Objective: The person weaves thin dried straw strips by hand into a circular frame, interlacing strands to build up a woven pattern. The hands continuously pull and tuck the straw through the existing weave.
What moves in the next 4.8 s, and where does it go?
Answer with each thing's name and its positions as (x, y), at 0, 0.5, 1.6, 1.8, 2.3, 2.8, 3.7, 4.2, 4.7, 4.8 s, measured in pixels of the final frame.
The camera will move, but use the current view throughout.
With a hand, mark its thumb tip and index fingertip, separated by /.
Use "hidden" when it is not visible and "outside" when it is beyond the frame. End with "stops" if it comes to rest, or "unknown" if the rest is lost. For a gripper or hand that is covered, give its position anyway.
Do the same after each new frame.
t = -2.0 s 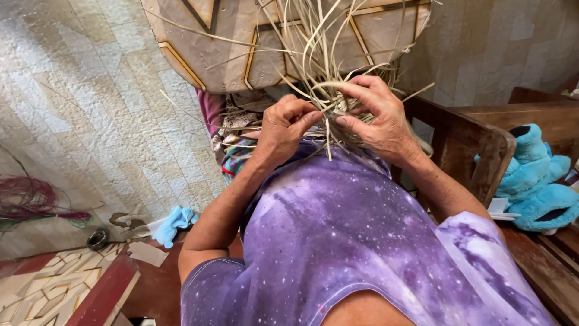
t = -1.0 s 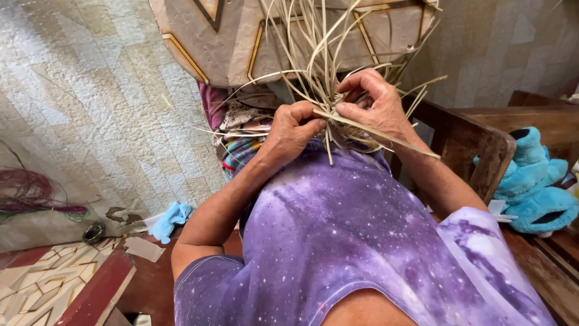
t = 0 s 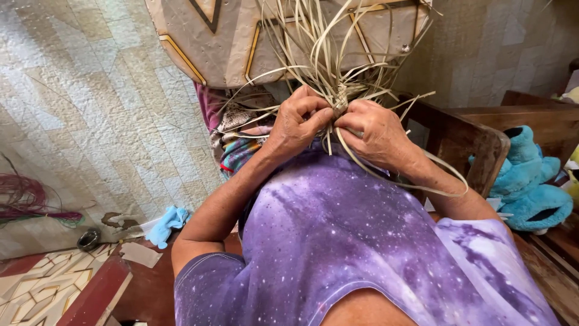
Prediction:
woven straw piece with loose strands: (338, 101) (343, 103) (342, 99) (341, 100) (344, 100) (346, 100) (340, 98) (337, 96) (346, 95) (349, 94)
left hand: (330, 111)/(331, 110) (335, 109)/(335, 110) (339, 105)/(336, 109) (338, 103)/(334, 110) (338, 105)/(333, 111) (340, 106)/(333, 109) (332, 102)/(333, 101) (329, 97)/(326, 101) (339, 98)/(333, 102) (343, 99)/(336, 103)
right hand: (335, 132)/(337, 128) (343, 123)/(343, 121) (337, 98)/(329, 84) (332, 101)/(330, 94) (355, 113)/(353, 102) (355, 118)/(347, 115) (334, 84)/(340, 90) (331, 92)/(337, 91) (390, 135)/(435, 55) (354, 180)/(343, 158)

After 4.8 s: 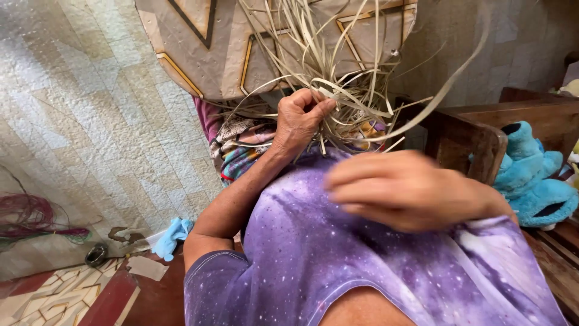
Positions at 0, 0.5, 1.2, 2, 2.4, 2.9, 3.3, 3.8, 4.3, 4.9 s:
woven straw piece with loose strands: (340, 100) (335, 97) (333, 98) (330, 100) (327, 96) (332, 80) (304, 59) (318, 58) (308, 39) (309, 50)
left hand: (334, 104)/(328, 108) (331, 101)/(326, 104) (296, 66)/(298, 70) (322, 103)/(318, 108) (321, 97)/(313, 108) (335, 82)/(321, 99) (287, 50)/(278, 71) (303, 58)/(297, 77) (296, 35)/(287, 56) outside/(256, 8)
right hand: (344, 182)/(332, 161) (339, 140)/(329, 126) (335, 135)/(345, 141) (334, 114)/(334, 102) (368, 132)/(377, 122) (320, 126)/(337, 97) (311, 119)/(319, 85) outside outside (316, 92)/(333, 98)

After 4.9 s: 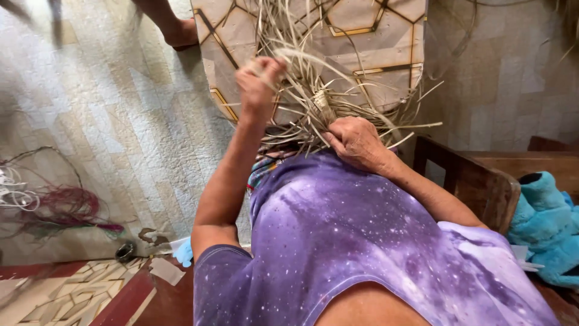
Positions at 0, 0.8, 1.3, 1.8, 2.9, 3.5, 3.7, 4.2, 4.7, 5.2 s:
woven straw piece with loose strands: (322, 103) (323, 108) (304, 113) (307, 114) (307, 129) (312, 134) (311, 140) (310, 147) (315, 146) (315, 144)
left hand: (287, 57)/(286, 70) (300, 118)/(313, 117) (272, 138)/(266, 132) (295, 120)/(294, 123) (308, 125)/(298, 122) (305, 123)/(303, 133) (300, 126)/(298, 140) (292, 146)/(284, 143) (306, 154)/(305, 152) (308, 150)/(308, 151)
right hand: (325, 135)/(338, 141) (315, 134)/(328, 141) (298, 133)/(308, 138) (297, 139)/(307, 142) (303, 127)/(303, 123) (313, 140)/(315, 124) (308, 155)/(313, 127) (305, 161)/(314, 122) (313, 156)/(324, 113) (316, 151)/(311, 145)

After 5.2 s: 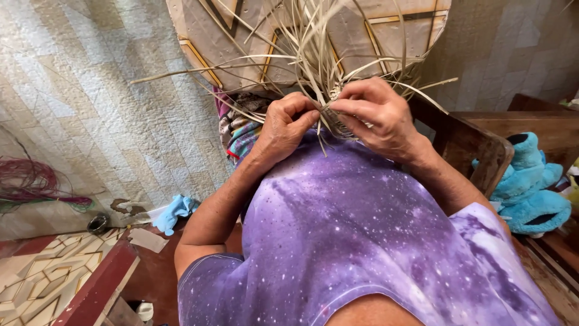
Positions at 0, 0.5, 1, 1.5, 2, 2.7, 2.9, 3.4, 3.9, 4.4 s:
left hand: (322, 112)/(321, 113) (323, 115)/(321, 116) (324, 113)/(326, 113) (326, 110)/(327, 112) (329, 108)/(328, 110) (332, 111)/(324, 115) (332, 111)/(336, 109) (325, 108)/(323, 115) (330, 111)/(326, 116) (332, 114)/(325, 121)
right hand: (336, 112)/(330, 104) (310, 109)/(302, 104) (331, 129)/(332, 127) (340, 130)/(336, 125) (345, 120)/(329, 117) (338, 98)/(331, 93) (328, 100)/(324, 86) (324, 90)/(327, 89) (358, 121)/(356, 113) (338, 102)/(337, 100)

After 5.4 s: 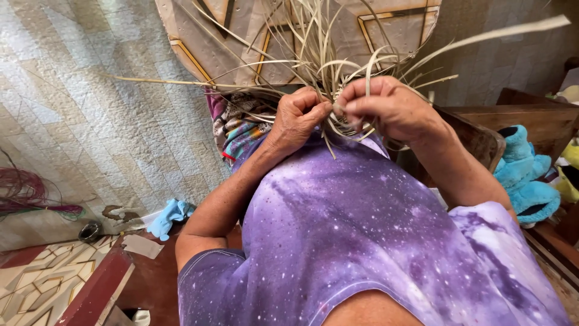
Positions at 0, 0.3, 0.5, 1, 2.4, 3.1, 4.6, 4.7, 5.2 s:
left hand: (329, 105)/(326, 113) (331, 105)/(327, 114) (332, 106)/(329, 114) (325, 100)/(330, 99) (329, 110)/(325, 118) (335, 100)/(330, 110) (322, 105)/(321, 100) (322, 104)/(319, 101) (320, 102)/(317, 97)
right hand: (345, 108)/(338, 110) (345, 100)/(327, 88) (356, 100)/(340, 87) (328, 91)/(324, 91) (313, 90)/(317, 86) (392, 148)/(427, 116) (341, 131)/(349, 133) stops

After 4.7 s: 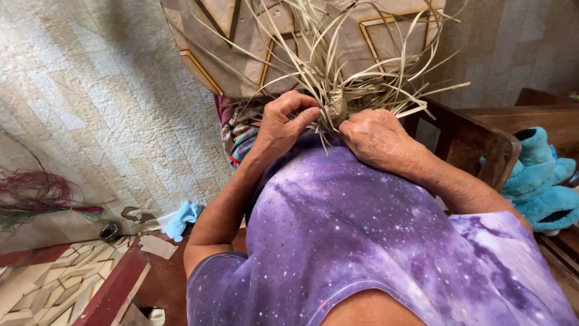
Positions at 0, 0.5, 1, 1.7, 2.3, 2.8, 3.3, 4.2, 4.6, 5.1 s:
woven straw piece with loose strands: (337, 103) (337, 103) (342, 93) (344, 68) (340, 66) (338, 80) (336, 79) (338, 79) (342, 79) (357, 78)
left hand: (322, 109)/(320, 106) (321, 107)/(318, 102) (345, 102)/(332, 106) (354, 81)/(346, 84) (335, 75)/(332, 80) (326, 110)/(329, 100) (324, 85)/(317, 86) (327, 92)/(330, 89) (338, 88)/(341, 85) (344, 87)/(343, 89)
right hand: (343, 133)/(352, 137) (341, 136)/(352, 135) (333, 133)/(345, 131) (339, 69)/(346, 62) (317, 134)/(306, 116) (331, 90)/(345, 63) (335, 96)/(348, 66) (338, 94)/(349, 69) (342, 94)/(354, 66) (377, 84)/(374, 73)

